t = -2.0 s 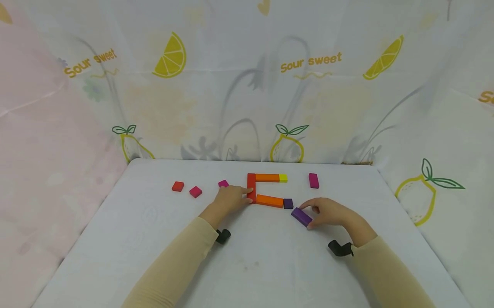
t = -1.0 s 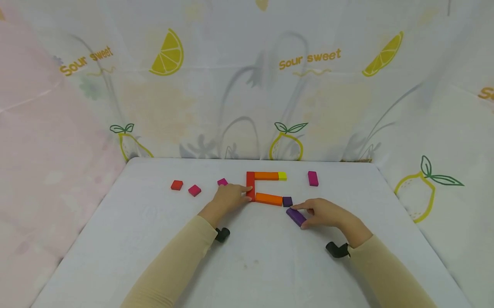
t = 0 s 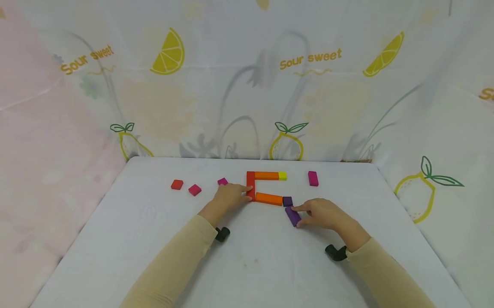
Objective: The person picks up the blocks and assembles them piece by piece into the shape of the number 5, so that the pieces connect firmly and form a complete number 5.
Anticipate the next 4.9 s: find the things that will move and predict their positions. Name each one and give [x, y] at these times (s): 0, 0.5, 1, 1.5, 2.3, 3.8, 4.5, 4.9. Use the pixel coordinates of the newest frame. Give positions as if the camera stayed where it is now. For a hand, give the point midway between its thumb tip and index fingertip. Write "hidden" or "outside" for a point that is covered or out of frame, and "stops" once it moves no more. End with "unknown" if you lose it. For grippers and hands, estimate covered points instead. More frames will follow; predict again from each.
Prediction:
left hand: [247, 194] [247, 194] [247, 194] [247, 194] [247, 194] [230, 187] [221, 185] [220, 186]
right hand: [292, 220] [290, 219] [290, 219] [290, 219] [290, 219] [304, 191] [309, 178] [308, 179]

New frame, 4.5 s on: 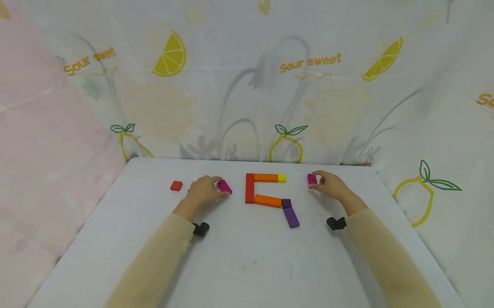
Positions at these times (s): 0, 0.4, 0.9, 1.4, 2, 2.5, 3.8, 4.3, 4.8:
magenta rectangular block: [224, 187] [224, 187] [224, 189] [225, 196] [229, 206] [236, 217] [248, 227] [248, 229] [254, 235]
magenta rectangular block: [312, 181] [312, 181] [312, 183] [313, 189] [310, 202] [303, 216] [296, 241] stops
left hand: [220, 186] [220, 188] [219, 191] [220, 198] [223, 209] [231, 220] [243, 232] [243, 228] [244, 234]
right hand: [308, 181] [308, 181] [308, 185] [308, 190] [306, 203] [298, 218] [290, 243] stops

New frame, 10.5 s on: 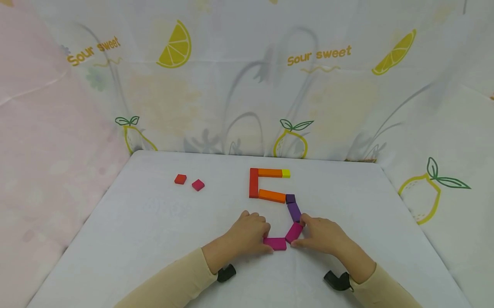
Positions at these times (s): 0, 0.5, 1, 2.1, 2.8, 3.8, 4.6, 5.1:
left hand: [264, 247] [264, 247] [263, 247] [262, 244] [236, 220] [195, 182] [193, 185] [194, 186]
right hand: [294, 239] [295, 238] [290, 240] [277, 245] unknown

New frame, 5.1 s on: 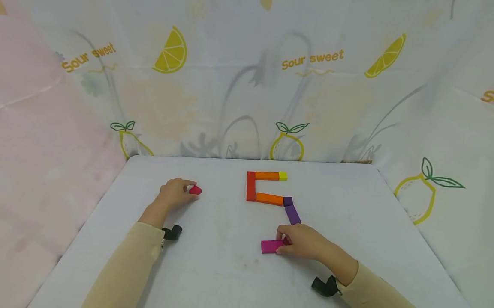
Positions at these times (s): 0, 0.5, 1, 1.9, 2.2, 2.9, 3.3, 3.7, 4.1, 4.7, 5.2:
pink square block: [195, 190] [195, 192] [206, 203] [232, 225] [239, 232] [248, 241] [249, 243] [252, 244] stops
left hand: [191, 190] [192, 193] [203, 205] [229, 228] [237, 235] [247, 245] [246, 244] [248, 245] [249, 245] [249, 246] [247, 240]

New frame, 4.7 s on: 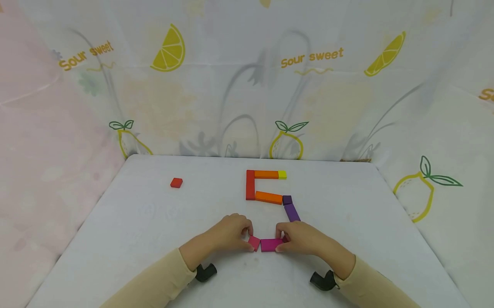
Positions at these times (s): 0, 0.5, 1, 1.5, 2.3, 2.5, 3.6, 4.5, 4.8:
red square block: [176, 182] [176, 182] [176, 182] [176, 182] [176, 182] [177, 181] [179, 186] [193, 190] [200, 194]
left hand: [249, 245] [247, 239] [226, 218] [199, 197] [173, 182] [173, 181] [174, 188] [188, 193] [195, 196]

